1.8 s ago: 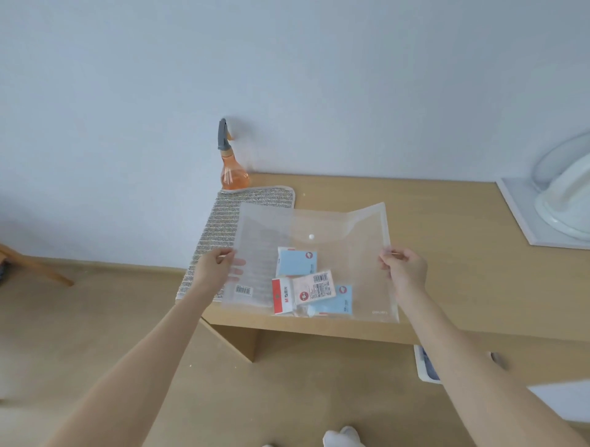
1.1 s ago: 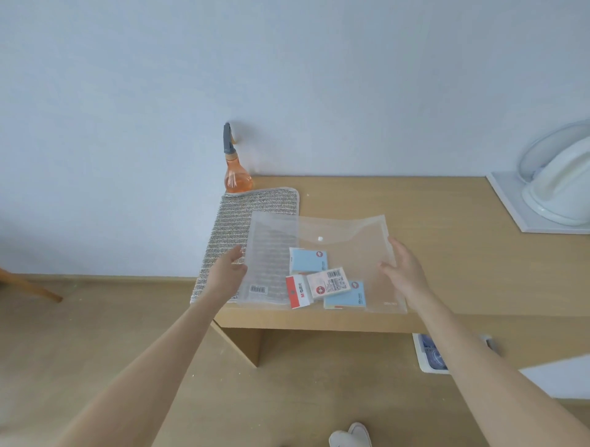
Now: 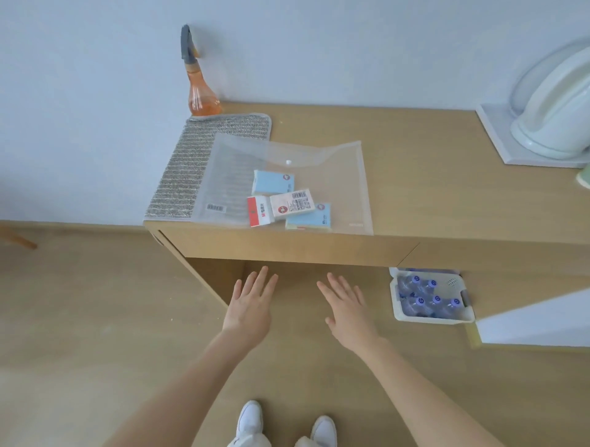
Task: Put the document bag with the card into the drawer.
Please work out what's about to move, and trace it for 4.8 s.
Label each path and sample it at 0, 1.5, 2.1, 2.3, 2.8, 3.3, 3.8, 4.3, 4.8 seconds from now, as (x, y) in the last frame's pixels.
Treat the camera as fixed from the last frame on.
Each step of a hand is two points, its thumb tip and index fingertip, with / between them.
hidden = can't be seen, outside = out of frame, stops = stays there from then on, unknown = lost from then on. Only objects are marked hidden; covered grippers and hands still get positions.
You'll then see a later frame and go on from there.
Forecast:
wooden desk drawer: (290, 248) (290, 248) (296, 246) (295, 251) (289, 269) (287, 296) (286, 310) (286, 321) (286, 320)
left hand: (261, 304)/(273, 267) (252, 250)/(270, 259) (247, 247)/(270, 262) (247, 253)/(269, 270) (239, 293)/(272, 302) (226, 352)/(263, 354) (220, 387)/(261, 384) (218, 424)/(258, 411) outside/(231, 444)
right hand: (329, 310)/(320, 275) (373, 257)/(344, 262) (374, 259)/(341, 263) (374, 265)/(342, 271) (376, 303)/(346, 305) (378, 364)/(347, 356) (382, 401)/(349, 388) (387, 429)/(349, 412) outside/(369, 443)

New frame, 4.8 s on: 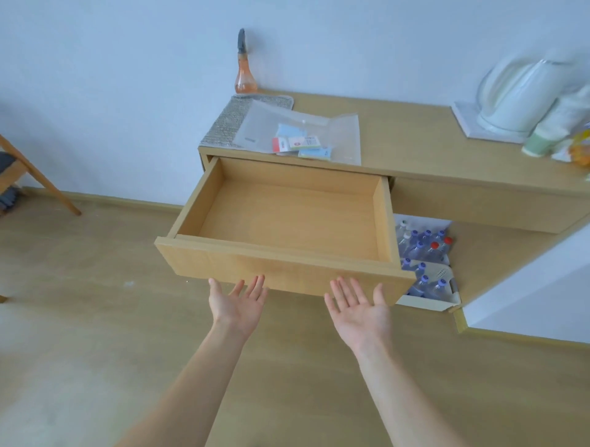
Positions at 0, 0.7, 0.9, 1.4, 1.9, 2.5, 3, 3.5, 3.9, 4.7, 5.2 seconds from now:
transparent document bag with blue cards: (301, 135) (301, 135) (301, 135) (301, 135) (301, 139) (293, 171) (281, 189) (277, 200) (277, 204) (274, 215) (269, 219)
left hand: (218, 275)/(248, 279) (228, 133)/(231, 137) (255, 134)/(248, 133) (284, 157)/(287, 124) (266, 161)/(287, 135) (245, 217)/(271, 183) (239, 233)/(259, 202) (228, 257)/(246, 228) (246, 231)/(259, 212) (242, 232)/(248, 224) (240, 234)/(240, 231)
right hand: (373, 279)/(344, 274) (352, 133)/(339, 136) (349, 135)/(345, 138) (326, 157)/(324, 122) (326, 171)/(317, 136) (325, 223)/(310, 184) (311, 246)/(295, 203) (307, 259)/(292, 218) (307, 259)/(293, 224) (296, 245)/(295, 227) (295, 239)/(290, 237)

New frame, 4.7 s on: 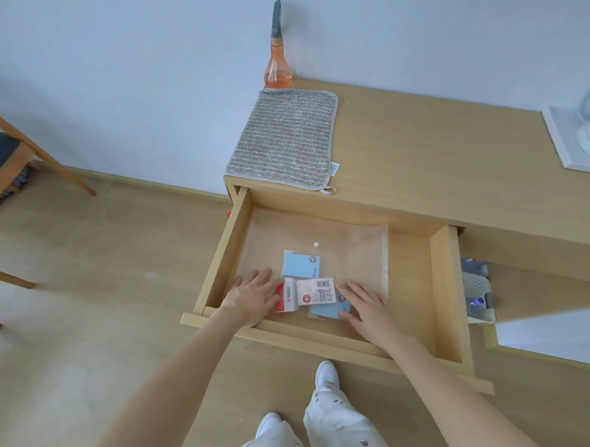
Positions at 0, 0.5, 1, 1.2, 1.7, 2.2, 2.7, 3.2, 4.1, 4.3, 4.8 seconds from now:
left hand: (278, 292)/(282, 274) (274, 291)/(272, 280) (271, 284)/(269, 283) (275, 286)/(277, 273) (274, 289)/(271, 275) (275, 274)/(276, 257) (474, 310)/(495, 255) outside unknown
right hand: (339, 308)/(337, 280) (341, 307)/(332, 293) (344, 309)/(335, 295) (351, 301)/(349, 279) (346, 309)/(349, 281) (357, 296)/(363, 273) (531, 332)/(561, 277) outside unknown

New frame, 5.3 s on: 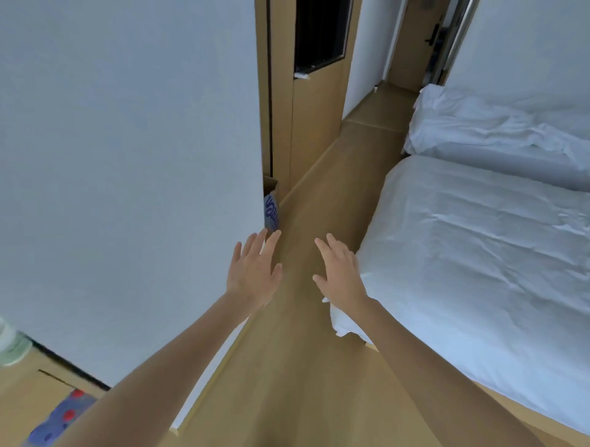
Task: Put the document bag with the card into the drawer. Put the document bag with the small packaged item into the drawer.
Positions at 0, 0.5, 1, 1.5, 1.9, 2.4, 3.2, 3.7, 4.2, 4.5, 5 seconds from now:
left hand: (280, 258)/(276, 226) outside unknown
right hand: (313, 268)/(318, 234) outside unknown

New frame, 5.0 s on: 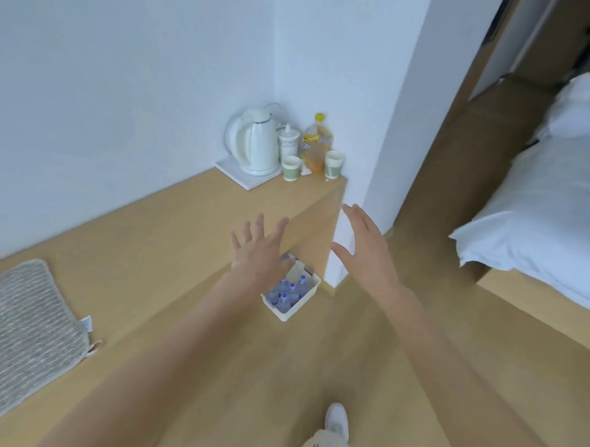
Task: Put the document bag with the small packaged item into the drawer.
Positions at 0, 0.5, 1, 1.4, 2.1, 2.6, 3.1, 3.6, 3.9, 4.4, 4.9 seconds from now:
left hand: (294, 253)/(285, 212) (499, 223)/(509, 193) (531, 185)/(548, 168) (545, 134)/(558, 120) (551, 99)/(559, 91) (530, 83)/(537, 75) (553, 74)/(560, 66) (565, 68)/(574, 61) (575, 70)/(586, 64) outside outside
right hand: (333, 241)/(344, 204) (540, 239)/(566, 208) (573, 201)/outside (584, 150)/outside (574, 108)/(586, 96) (545, 91)/(554, 80) (563, 81)/(572, 73) (574, 73)/(585, 67) (583, 71)/outside outside outside

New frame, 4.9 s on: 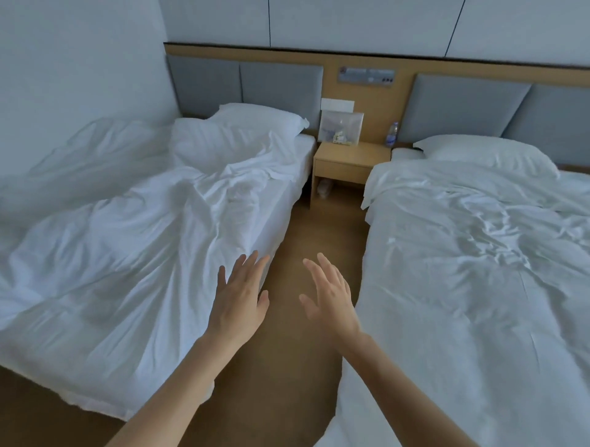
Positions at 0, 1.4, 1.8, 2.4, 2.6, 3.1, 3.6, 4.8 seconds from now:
left hand: (261, 296)/(263, 261) (315, 159)/(319, 144) (333, 149)/(337, 137) (346, 129)/(347, 119) (342, 120)/(343, 111) (336, 109)/(336, 101) (331, 103)/(331, 98) (323, 121)/(322, 118)
right hand: (301, 290)/(305, 255) (333, 166)/(341, 152) (347, 156)/(354, 145) (359, 132)/(364, 123) (355, 125)/(359, 117) (353, 115)/(357, 110) (358, 109)/(361, 105) (361, 120)/(362, 117)

